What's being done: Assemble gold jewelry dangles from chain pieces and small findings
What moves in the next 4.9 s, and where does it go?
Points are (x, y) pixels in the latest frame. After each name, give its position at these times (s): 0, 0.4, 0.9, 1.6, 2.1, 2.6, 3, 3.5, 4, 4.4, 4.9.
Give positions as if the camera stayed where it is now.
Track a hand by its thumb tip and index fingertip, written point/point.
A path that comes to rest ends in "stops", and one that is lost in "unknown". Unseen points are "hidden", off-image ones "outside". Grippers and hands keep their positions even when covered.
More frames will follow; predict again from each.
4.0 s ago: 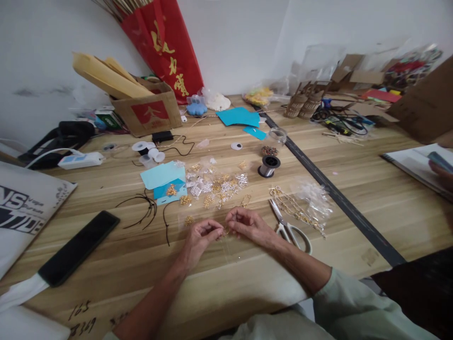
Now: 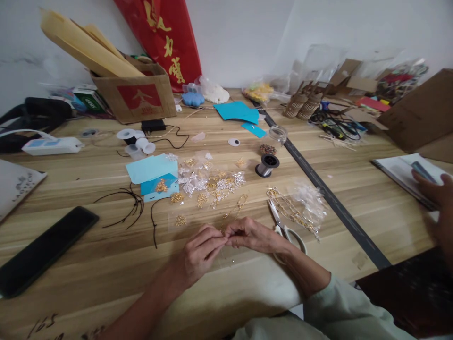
small gold jewelry dangle on clear thread: (225, 235) (223, 235) (219, 235) (217, 234) (217, 233) (217, 234) (219, 234) (217, 236) (218, 234) (217, 231) (216, 231)
left hand: (223, 244)/(232, 244) (221, 241)/(226, 245) (216, 233)/(218, 236) (216, 229)/(215, 231) (215, 227)/(215, 232) (216, 228)/(215, 232) (220, 234)/(216, 237) (218, 230)/(213, 233) (218, 233)/(215, 235) (213, 226)/(214, 230) (213, 226)/(211, 228)
right hand: (226, 244)/(227, 246) (225, 243)/(227, 243) (224, 238)/(225, 233) (225, 234)/(220, 229) (226, 231)/(223, 232) (225, 232)/(221, 234) (224, 234)/(221, 235) (231, 238)/(224, 234) (223, 233)/(216, 233) (224, 233)/(220, 237) (226, 234)/(220, 234)

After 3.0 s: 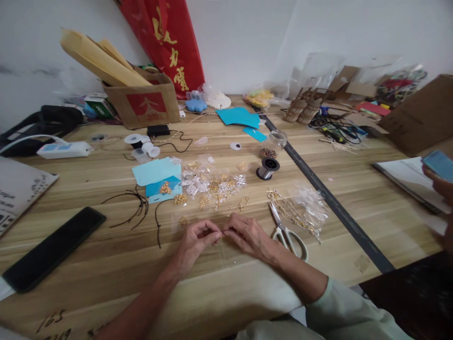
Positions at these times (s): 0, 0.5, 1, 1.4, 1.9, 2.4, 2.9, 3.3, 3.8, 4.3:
left hand: (222, 234)/(218, 237) (220, 230)/(216, 233) (221, 233)/(217, 235) (215, 226)/(217, 230) (215, 226)/(213, 228) (219, 229)/(218, 231) (219, 233)/(219, 235) (217, 233)/(221, 237) (221, 234)/(224, 237) (223, 236)/(223, 238)

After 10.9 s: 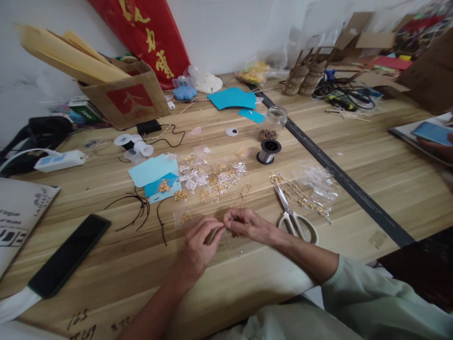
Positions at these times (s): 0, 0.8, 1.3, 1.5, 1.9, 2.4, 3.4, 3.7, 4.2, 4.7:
left hand: (223, 228)/(226, 230) (218, 224)/(218, 228) (213, 217)/(211, 220) (212, 215)/(210, 218) (211, 216)/(207, 219) (218, 220)/(215, 224) (218, 219)/(215, 222) (221, 220)/(216, 224) stops
right hand: (225, 225)/(227, 229) (226, 218)/(231, 221) (225, 221)/(229, 225) (225, 221)/(228, 226) (228, 221)/(230, 224) (229, 215)/(230, 220) (224, 232)/(220, 228) (224, 230)/(224, 229) (227, 223)/(228, 229) (225, 216)/(227, 222)

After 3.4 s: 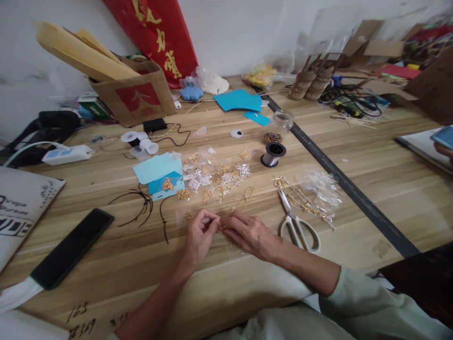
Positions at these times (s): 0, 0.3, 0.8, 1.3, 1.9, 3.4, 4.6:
right hand: (227, 232)/(222, 228) (227, 231)/(227, 229) (230, 224)/(230, 230) (229, 217)/(230, 223) (229, 219)/(226, 221) (228, 227)/(224, 229) (228, 230)/(221, 225)

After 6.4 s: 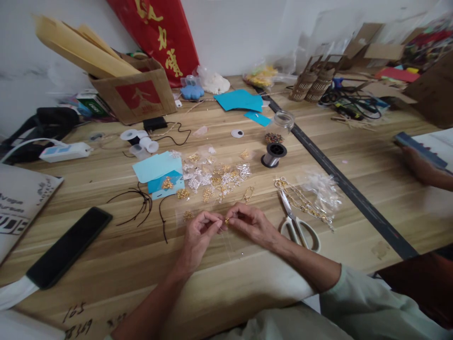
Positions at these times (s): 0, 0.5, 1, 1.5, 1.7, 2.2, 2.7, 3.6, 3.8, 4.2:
right hand: (228, 220)/(226, 224) (229, 229)/(223, 227) (232, 222)/(229, 225) (231, 226)/(227, 230) (230, 227)/(228, 232) (231, 224)/(229, 229) (229, 226)/(227, 226) (227, 230)/(225, 227) stops

